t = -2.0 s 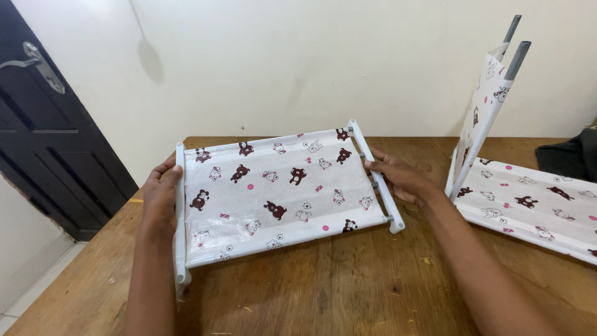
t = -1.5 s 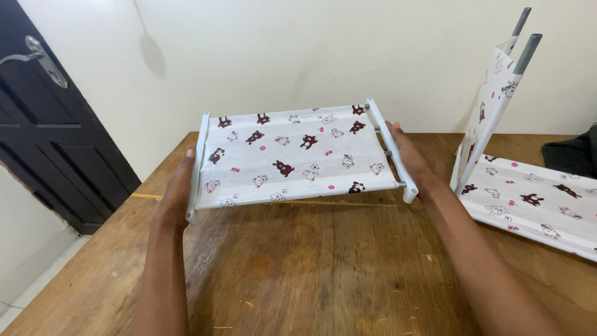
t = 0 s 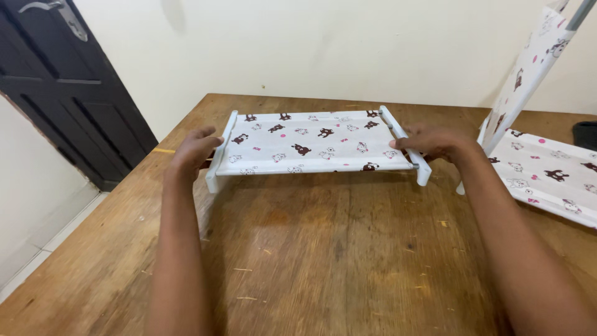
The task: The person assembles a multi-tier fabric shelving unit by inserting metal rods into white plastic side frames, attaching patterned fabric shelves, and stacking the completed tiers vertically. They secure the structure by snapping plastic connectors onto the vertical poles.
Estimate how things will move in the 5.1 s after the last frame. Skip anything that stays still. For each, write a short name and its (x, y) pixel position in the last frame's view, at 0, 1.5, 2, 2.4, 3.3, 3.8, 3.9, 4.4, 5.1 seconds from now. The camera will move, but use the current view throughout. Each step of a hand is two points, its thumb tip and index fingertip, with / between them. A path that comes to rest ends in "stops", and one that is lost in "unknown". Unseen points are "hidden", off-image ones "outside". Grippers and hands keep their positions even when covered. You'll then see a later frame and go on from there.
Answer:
flat bear-print fabric shelf panel: (312, 144) (328, 166) (353, 171) (356, 172) (522, 35) outside outside outside outside
fabric shelf tier with two upright side panels: (541, 173) (541, 173) (541, 173) (541, 173) (541, 173) (541, 173) (541, 173) (541, 173) outside
left hand: (224, 139)/(212, 128) (275, 175)/(266, 152) (288, 164)/(279, 139) (282, 131)/(266, 126) outside outside outside outside outside
right hand: (392, 146)/(404, 128) (383, 183)/(379, 148) (418, 171)/(410, 130) (419, 157)/(429, 121) unknown

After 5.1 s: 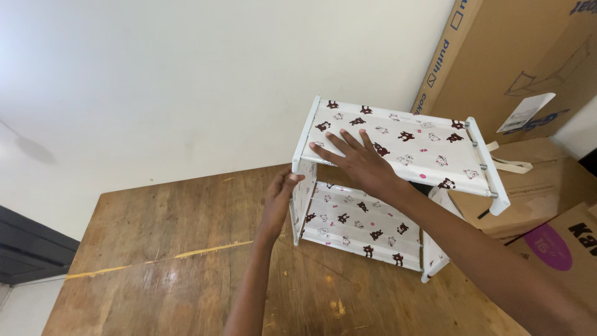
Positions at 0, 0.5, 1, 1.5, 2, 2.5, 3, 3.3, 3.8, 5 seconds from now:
flat bear-print fabric shelf panel: (394, 147) (419, 133) (434, 151) (418, 199) (409, 211) (405, 204) (405, 204) (405, 204) hidden hidden
fabric shelf tier with two upright side panels: (359, 224) (342, 230) (269, 238) (270, 244) (270, 244) (267, 239) (189, 254) outside outside outside
left hand: (293, 177)/(293, 169) (260, 200)/(266, 206) (146, 233)/(147, 226) (141, 276)/(90, 311) (298, 205)/(272, 183) (196, 279)/(160, 299) (162, 291)/(162, 287) outside outside outside
right hand: (345, 172)/(311, 145) (377, 146)/(335, 125) (397, 148)/(362, 123) (374, 202)/(356, 185) (362, 230)/(353, 203) (328, 255)/(334, 250) (309, 227)/(319, 228) (221, 251)/(235, 250) outside outside

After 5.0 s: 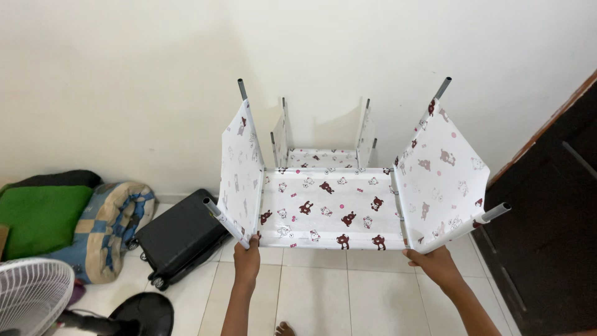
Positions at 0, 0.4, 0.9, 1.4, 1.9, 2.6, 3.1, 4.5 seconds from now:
fabric shelf tier with two upright side panels: (329, 207) (321, 146) (319, 129) (318, 132) (316, 130) (314, 138) (315, 129) (313, 136)
left hand: (254, 236)/(257, 235) (264, 178)/(265, 180) (266, 157)/(267, 155) (268, 152)/(271, 151) (270, 154)/(270, 154) (272, 161)/(267, 152) (276, 167)/(268, 150) (264, 173)/(264, 172)
right hand: (406, 249)/(413, 244) (386, 189)/(396, 180) (385, 165)/(396, 177) (382, 163)/(387, 169) (308, 164)/(308, 142) (283, 163)/(264, 152) stops

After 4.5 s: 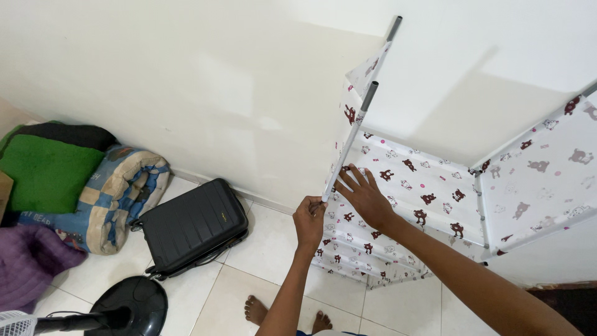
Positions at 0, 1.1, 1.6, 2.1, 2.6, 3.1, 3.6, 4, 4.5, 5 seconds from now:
fabric shelf tier with two upright side panels: (415, 187) (417, 188) (408, 189) (433, 181) (427, 189) (442, 197) (438, 195) (435, 194) (430, 192) (430, 190)
left hand: (325, 203)/(324, 202) (328, 198)/(322, 186) (326, 201)/(317, 189) (437, 218)/(440, 203) (551, 268)/(523, 245) (546, 252)/(531, 245) (542, 246)/(526, 244) (540, 251)/(524, 243) (530, 249)/(519, 244) (531, 256)/(523, 249)
right hand: (354, 196)/(334, 177) (353, 199)/(333, 181) (351, 201)/(333, 179) (460, 236)/(462, 230) (474, 269)/(478, 271) (473, 270)/(476, 279) (468, 268)/(471, 279) (471, 268)/(473, 277) (497, 267)/(498, 264) (493, 270)/(495, 271)

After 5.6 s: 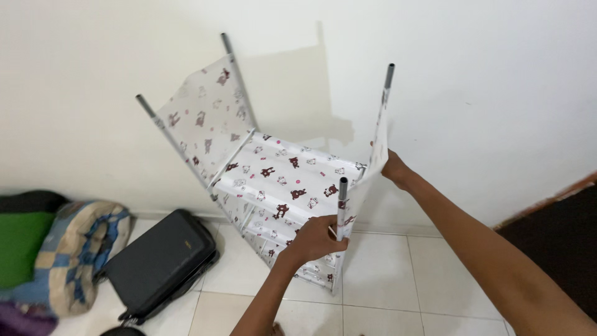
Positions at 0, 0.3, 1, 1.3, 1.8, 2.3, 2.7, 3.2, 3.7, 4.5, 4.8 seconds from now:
fabric shelf tier with two upright side panels: (285, 182) (256, 194) (273, 198) (291, 202) (284, 187) (281, 179) (283, 175) (291, 161) (306, 161) (299, 161) (300, 158)
multi-tier bear-print fabric rack: (271, 235) (302, 274) (274, 284) (271, 275) (283, 259) (291, 241) (296, 238) (295, 225) (285, 230) stops
left hand: (347, 244)/(343, 233) (279, 279)/(273, 261) (207, 246)/(201, 238) (211, 206)/(206, 202) (234, 260)/(229, 235) (236, 237)/(230, 232) (232, 223)/(232, 221) (229, 195)/(229, 193) (240, 193)/(244, 192) stops
right hand: (369, 161)/(368, 150) (350, 209)/(343, 202) (306, 295)/(299, 257) (266, 302)/(279, 294) (226, 260)/(240, 251) (354, 207)/(375, 200) (358, 189)/(360, 185) (358, 192)/(358, 195) (371, 201)/(385, 208) (243, 190)/(232, 166) (254, 186)/(237, 174)

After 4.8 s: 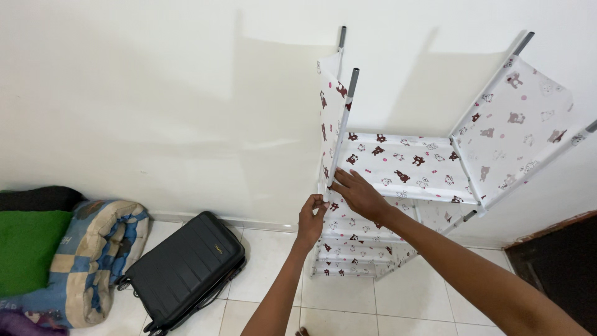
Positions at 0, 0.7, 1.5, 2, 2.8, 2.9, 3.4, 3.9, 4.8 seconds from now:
fabric shelf tier with two upright side panels: (406, 168) (408, 168) (409, 168) (408, 166) (411, 167) (410, 167) (410, 165) (405, 162) (402, 180)
left hand: (327, 203)/(325, 200) (332, 203)/(330, 202) (334, 203)/(331, 204) (333, 204)/(328, 207) (334, 205)/(331, 205) (335, 204)/(331, 204) (333, 200)/(332, 194) (345, 212)/(331, 191) (499, 229)/(480, 221)
right hand: (345, 195)/(329, 181) (344, 193)/(332, 182) (345, 194)/(334, 183) (329, 196)/(330, 189) (329, 191)/(334, 190) (329, 192)/(335, 191) (329, 194)/(331, 188) (343, 197)/(354, 173) (467, 231)/(473, 227)

